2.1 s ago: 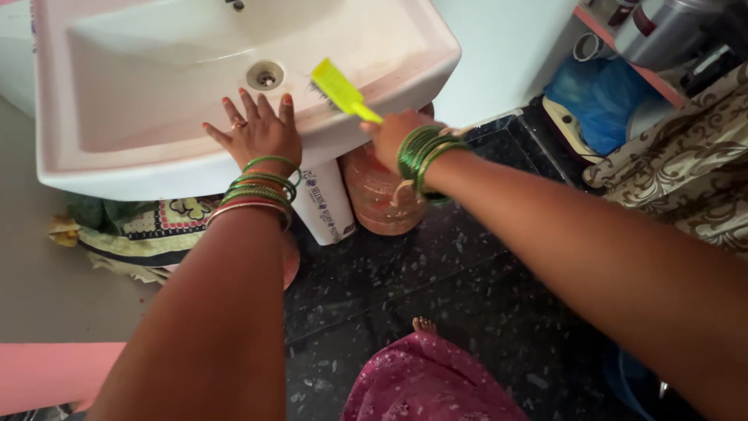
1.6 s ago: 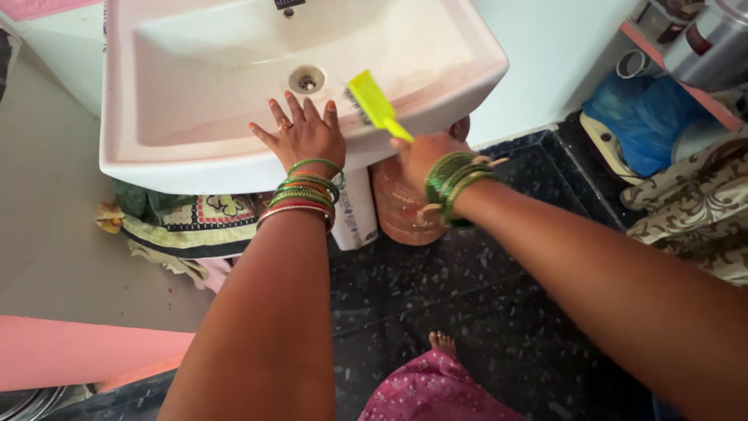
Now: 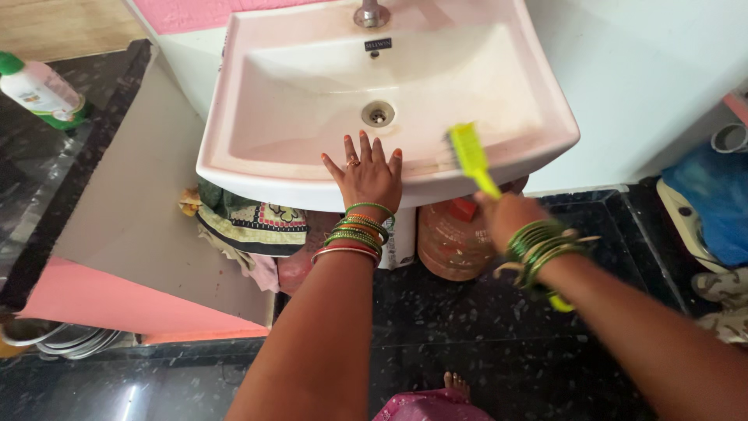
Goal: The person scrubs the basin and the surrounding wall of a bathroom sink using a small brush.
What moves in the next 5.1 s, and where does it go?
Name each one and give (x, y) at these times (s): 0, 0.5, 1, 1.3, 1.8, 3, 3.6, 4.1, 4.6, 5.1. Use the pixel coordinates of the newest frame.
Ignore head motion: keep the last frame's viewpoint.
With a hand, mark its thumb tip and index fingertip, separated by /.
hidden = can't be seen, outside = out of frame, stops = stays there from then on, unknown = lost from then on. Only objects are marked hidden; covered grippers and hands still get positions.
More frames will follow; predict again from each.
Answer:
yellow-green scrub brush: (486, 182) (518, 175) (473, 187) (474, 184) (483, 186) (441, 193) (386, 190) (374, 176) (446, 175) (397, 189)
left hand: (394, 154)/(373, 139) (394, 153)/(372, 140) (391, 158)/(370, 143) (370, 162)/(346, 138) (322, 165)/(301, 137) (323, 167)/(303, 141) (321, 169)/(305, 143) (321, 169)/(304, 142) (321, 167)/(306, 142) (317, 165)/(303, 139)
right hand: (479, 194)/(496, 233) (511, 186)/(535, 218) (472, 199)/(494, 228) (470, 195)/(489, 237) (473, 193)/(499, 225) (428, 215)/(440, 217) (383, 203)/(409, 215) (368, 182)/(411, 206) (444, 182)/(480, 218) (395, 200)/(422, 232)

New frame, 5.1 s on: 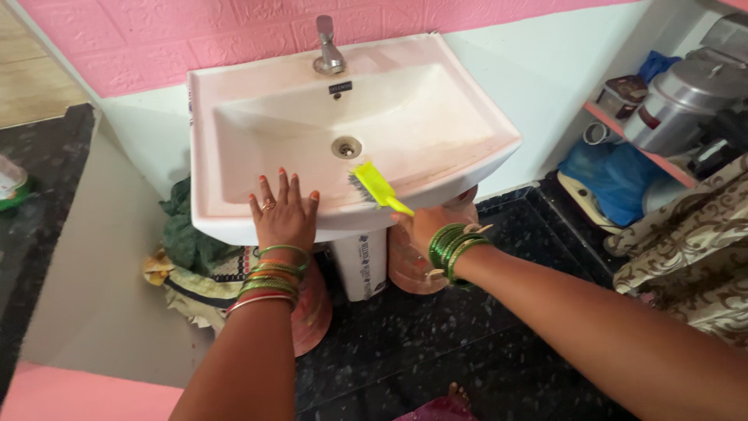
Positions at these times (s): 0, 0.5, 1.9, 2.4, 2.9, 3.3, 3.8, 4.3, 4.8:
yellow-green scrub brush: (395, 203) (419, 201) (466, 176) (452, 179) (464, 171) (463, 166) (442, 167) (453, 157) (451, 157)
left hand: (314, 194)/(292, 174) (312, 195)/(289, 174) (375, 175)/(337, 165) (366, 174)/(326, 168) (366, 176)/(330, 169) (365, 179)/(337, 169) (360, 179)/(325, 174) (392, 182)/(351, 184) (386, 183)/(349, 181)
right hand: (398, 213)/(423, 238) (416, 211)/(438, 228) (472, 181)/(501, 206) (454, 186)/(479, 204) (469, 179)/(497, 195) (471, 173)/(495, 183) (452, 171)/(468, 178) (466, 159)/(478, 160) (464, 161)/(476, 166)

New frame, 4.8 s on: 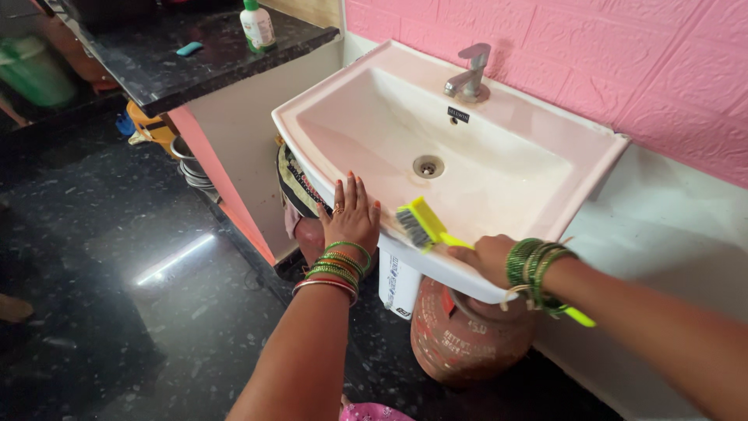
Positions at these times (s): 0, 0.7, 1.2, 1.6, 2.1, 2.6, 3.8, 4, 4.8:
yellow-green scrub brush: (449, 240) (430, 216) (456, 233) (467, 233) (452, 221) (481, 247) (455, 240) (427, 221) (452, 239)
left hand: (375, 203)/(356, 177) (371, 203)/(352, 177) (370, 203)/(351, 177) (371, 204)/(351, 179) (374, 204)/(354, 180) (375, 205)/(356, 180) (352, 204)/(328, 183) stops
right hand: (448, 250)/(475, 276) (428, 223)/(467, 243) (458, 241)/(492, 265) (467, 240)/(497, 256) (457, 230)/(457, 227) (492, 249)/(543, 277) (459, 244)/(496, 267) (429, 226)/(462, 247) (454, 254)/(462, 259)

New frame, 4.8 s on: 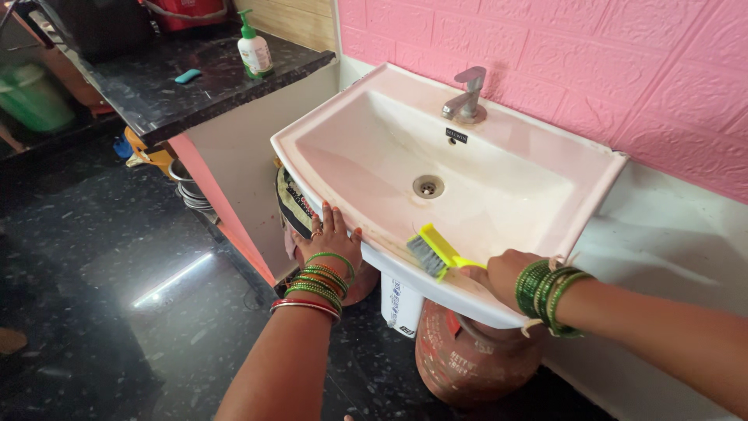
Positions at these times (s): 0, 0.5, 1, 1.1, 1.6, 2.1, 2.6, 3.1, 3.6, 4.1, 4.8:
yellow-green scrub brush: (462, 262) (410, 234) (466, 267) (463, 263) (413, 237) (465, 261) (422, 239) (405, 232) (463, 270) (405, 241) (426, 248)
left hand: (355, 229)/(332, 208) (358, 229)/(332, 209) (358, 232)/(334, 210) (359, 232)/(334, 211) (358, 230)/(332, 209) (358, 227)/(333, 206) (361, 231)/(334, 208) (362, 244)/(349, 212) (359, 255)/(353, 214) (353, 260)/(354, 213) (346, 267)/(355, 218)
right hand: (465, 278)/(472, 281) (407, 237)/(434, 262) (467, 272)/(502, 299) (460, 266)/(497, 295) (412, 238)/(440, 264) (464, 268)/(494, 293) (419, 242)/(447, 267) (401, 236)/(427, 268) (459, 273)/(487, 309) (400, 244)/(424, 280) (411, 252)/(456, 270)

